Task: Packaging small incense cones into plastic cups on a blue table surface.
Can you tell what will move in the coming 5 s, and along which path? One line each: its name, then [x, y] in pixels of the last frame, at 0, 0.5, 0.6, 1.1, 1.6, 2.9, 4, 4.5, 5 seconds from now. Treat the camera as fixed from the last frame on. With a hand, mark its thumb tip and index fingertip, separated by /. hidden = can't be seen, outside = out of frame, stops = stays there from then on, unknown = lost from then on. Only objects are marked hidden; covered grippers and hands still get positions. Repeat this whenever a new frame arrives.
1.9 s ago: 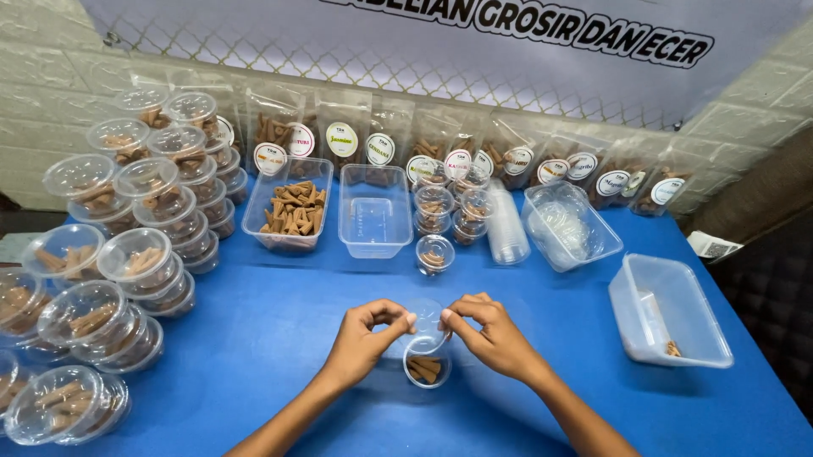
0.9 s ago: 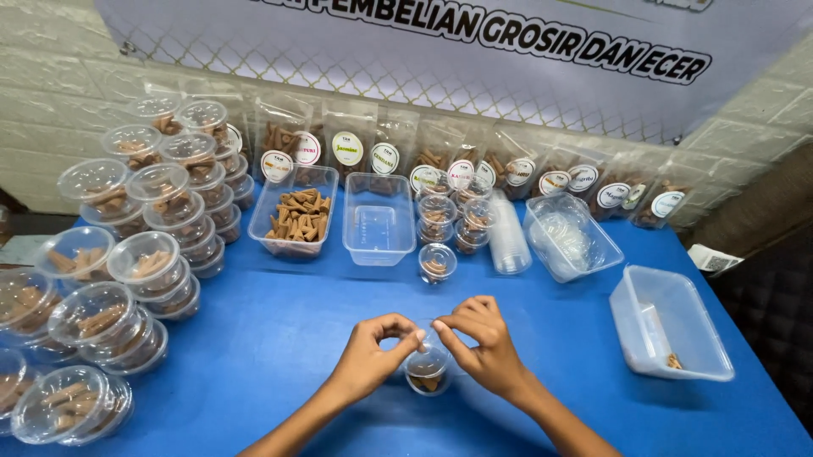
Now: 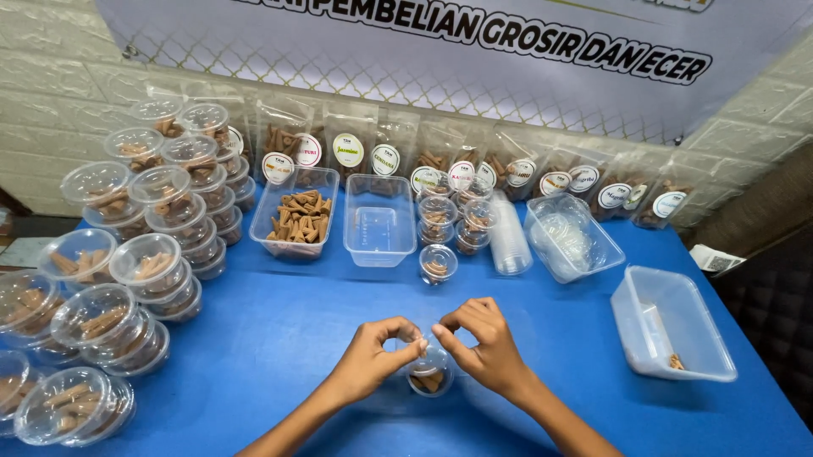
clear round plastic lid: [426, 347] [421, 346] [424, 344] [424, 345] [424, 342] [422, 337] [440, 297] [441, 297] [421, 313]
small plastic cup filled with cones: [429, 377] [429, 377] [429, 377] [429, 377] [429, 377] [429, 377] [430, 371] [417, 347] [414, 342]
left hand: [425, 342]/[422, 347] [426, 343]/[421, 349] [422, 341]/[420, 345] [424, 344]/[421, 348] [421, 340]/[419, 343] [419, 331]/[415, 337] [430, 404]/[402, 292] [426, 376]/[389, 285] [422, 368]/[388, 283]
right hand: [434, 329]/[442, 336] [435, 328]/[433, 325] [437, 326]/[437, 329] [435, 328]/[437, 332] [437, 326]/[435, 329] [435, 331]/[438, 341] [453, 302]/[457, 298] [443, 312]/[448, 273] [434, 329]/[426, 301]

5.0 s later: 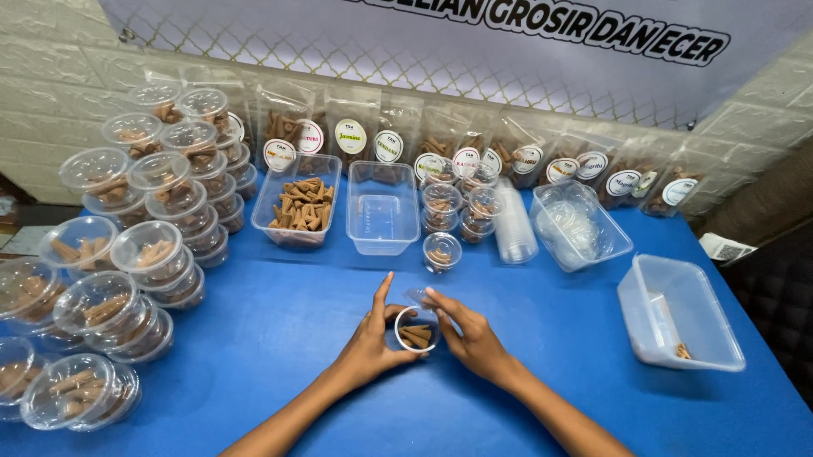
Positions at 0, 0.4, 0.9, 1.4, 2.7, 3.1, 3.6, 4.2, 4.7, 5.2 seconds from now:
clear round plastic lid: [424, 302] [416, 323] [415, 326] [416, 327] [416, 326] [417, 325] [416, 324] [416, 326] [420, 317] [423, 324]
left hand: [425, 357]/[390, 272] [425, 356]/[391, 273] [421, 355]/[393, 275] [418, 354]/[418, 305] [429, 349]/[414, 311] [429, 348]/[413, 311] [431, 352]/[410, 311] [437, 358]/[412, 311] [425, 337]/[416, 310] [433, 346]/[423, 314]
right hand: [438, 319]/[430, 291] [433, 328]/[416, 316] [420, 352]/[408, 331] [420, 348]/[405, 337] [432, 345]/[437, 328] [434, 341]/[438, 328] [432, 338]/[435, 327] [423, 340]/[426, 328] [440, 325]/[440, 315] [432, 329]/[436, 316]

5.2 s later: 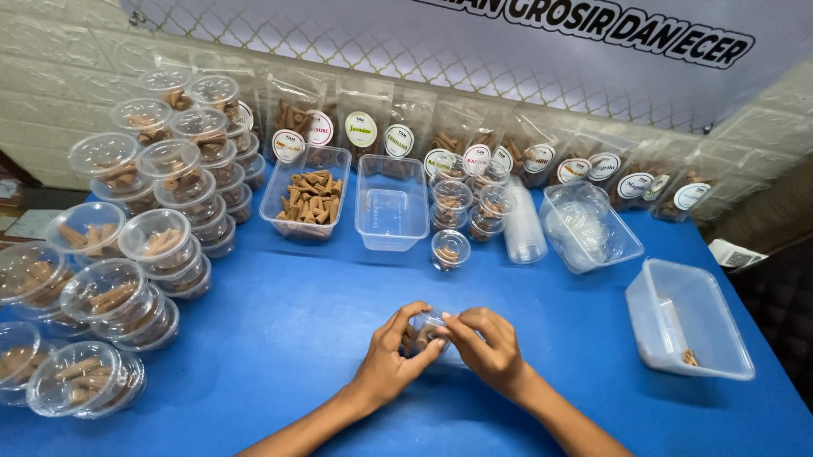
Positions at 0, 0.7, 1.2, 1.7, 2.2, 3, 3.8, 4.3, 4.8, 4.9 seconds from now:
small plastic cup filled with cones: [423, 335] [427, 319] [430, 318] [425, 316] [427, 316] [428, 321] [430, 318] [426, 320] stops
left hand: [442, 344]/[431, 312] [437, 340]/[426, 300] [436, 336]/[418, 281] [421, 314]/[412, 294] [423, 318]/[414, 292] [422, 319]/[415, 300] [423, 318]/[408, 305] [420, 319]/[407, 305] [424, 321]/[409, 302] [424, 321]/[413, 304]
right hand: [442, 328]/[446, 315] [456, 324]/[449, 304] [440, 319]/[440, 287] [441, 314]/[438, 297] [441, 317]/[442, 296] [443, 315]/[443, 307] [443, 315]/[450, 313] [443, 316]/[443, 306] stops

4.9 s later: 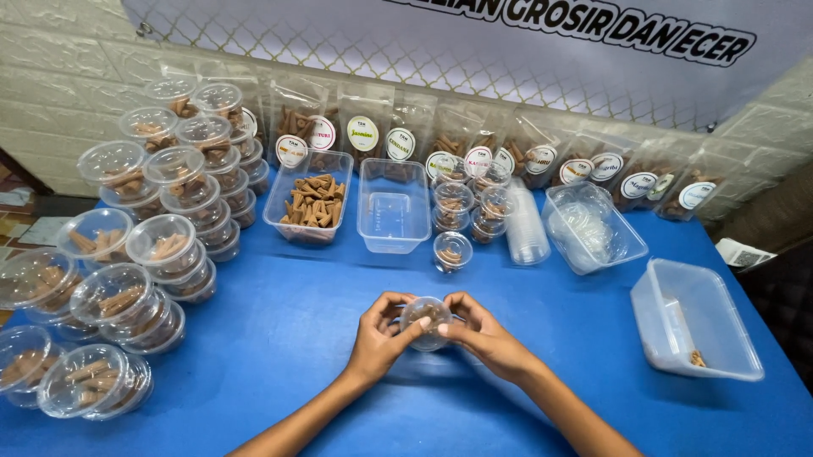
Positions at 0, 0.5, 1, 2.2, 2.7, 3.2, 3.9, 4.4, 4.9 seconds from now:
clear round plastic lid: [426, 322] [421, 322] [450, 333] [490, 250] stops
small plastic cup filled with cones: [426, 326] [420, 327] [448, 338] [489, 256] stops
small clear plastic cup: hidden hidden hidden hidden hidden [531, 249] [539, 268] [445, 329] [426, 342]
left hand: [425, 322]/[415, 306] [421, 318]/[416, 305] [439, 340]/[435, 318] [449, 354]/[445, 330] [450, 356]/[448, 333] [449, 353]/[447, 335] [449, 353]/[447, 335] [433, 374]/[433, 303] [422, 380]/[428, 322]
right hand: [440, 329]/[443, 312] [432, 358]/[431, 300] [460, 356]/[451, 328] [493, 275]/[497, 252] [534, 271]/[532, 242] [544, 249]/[548, 243] [551, 256]/[544, 245] [456, 318]/[452, 304] [430, 327]/[427, 325]

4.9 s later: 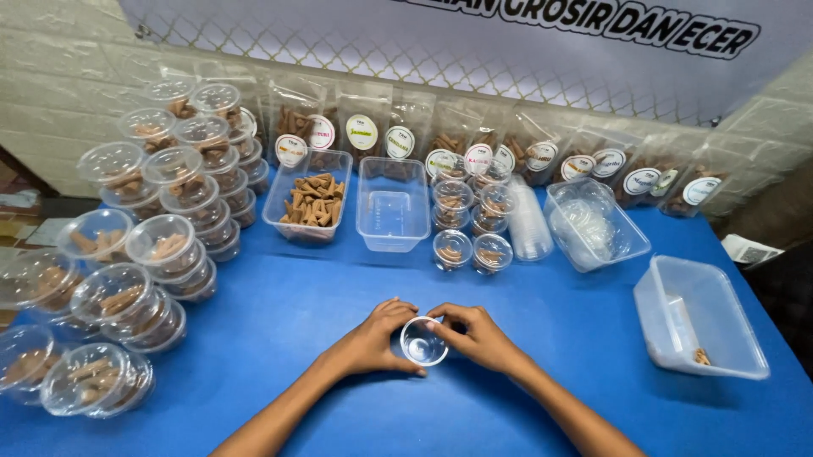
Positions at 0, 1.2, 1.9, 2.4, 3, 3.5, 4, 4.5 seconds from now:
small clear plastic cup: [424, 341] [337, 277] [356, 306] [368, 319] [362, 319] [359, 320] [363, 317] [366, 314]
brown incense cone: hidden hidden [344, 275] [349, 316] hidden hidden [357, 319] [355, 313]
left hand: [420, 380]/[427, 321] [342, 304]/[332, 271] [355, 340]/[353, 295] [364, 354]/[365, 311] [363, 350]/[363, 308] [362, 349]/[361, 309] [362, 351]/[360, 309] [363, 343]/[361, 303]
right hand: [429, 326]/[425, 324] [327, 194]/[325, 192] [362, 274]/[363, 270] [370, 315]/[368, 317] [363, 331]/[364, 332] [365, 328]/[358, 315] [368, 326]/[366, 323] [334, 221]/[333, 217]

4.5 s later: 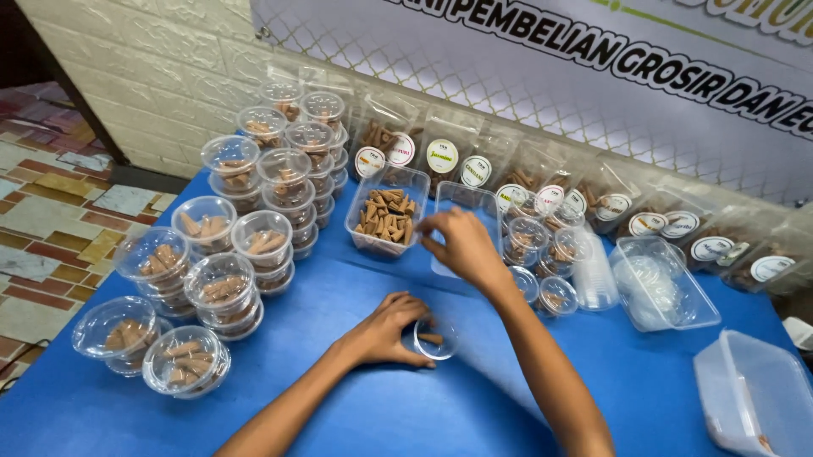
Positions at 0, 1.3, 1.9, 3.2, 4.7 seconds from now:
brown incense cone: hidden [411, 241] [435, 344] hidden [432, 334]
right hand: [422, 242]/[421, 238] [429, 248]/[404, 226] [437, 348]/[436, 347] [433, 336]/[438, 351] [388, 220]/[364, 225]

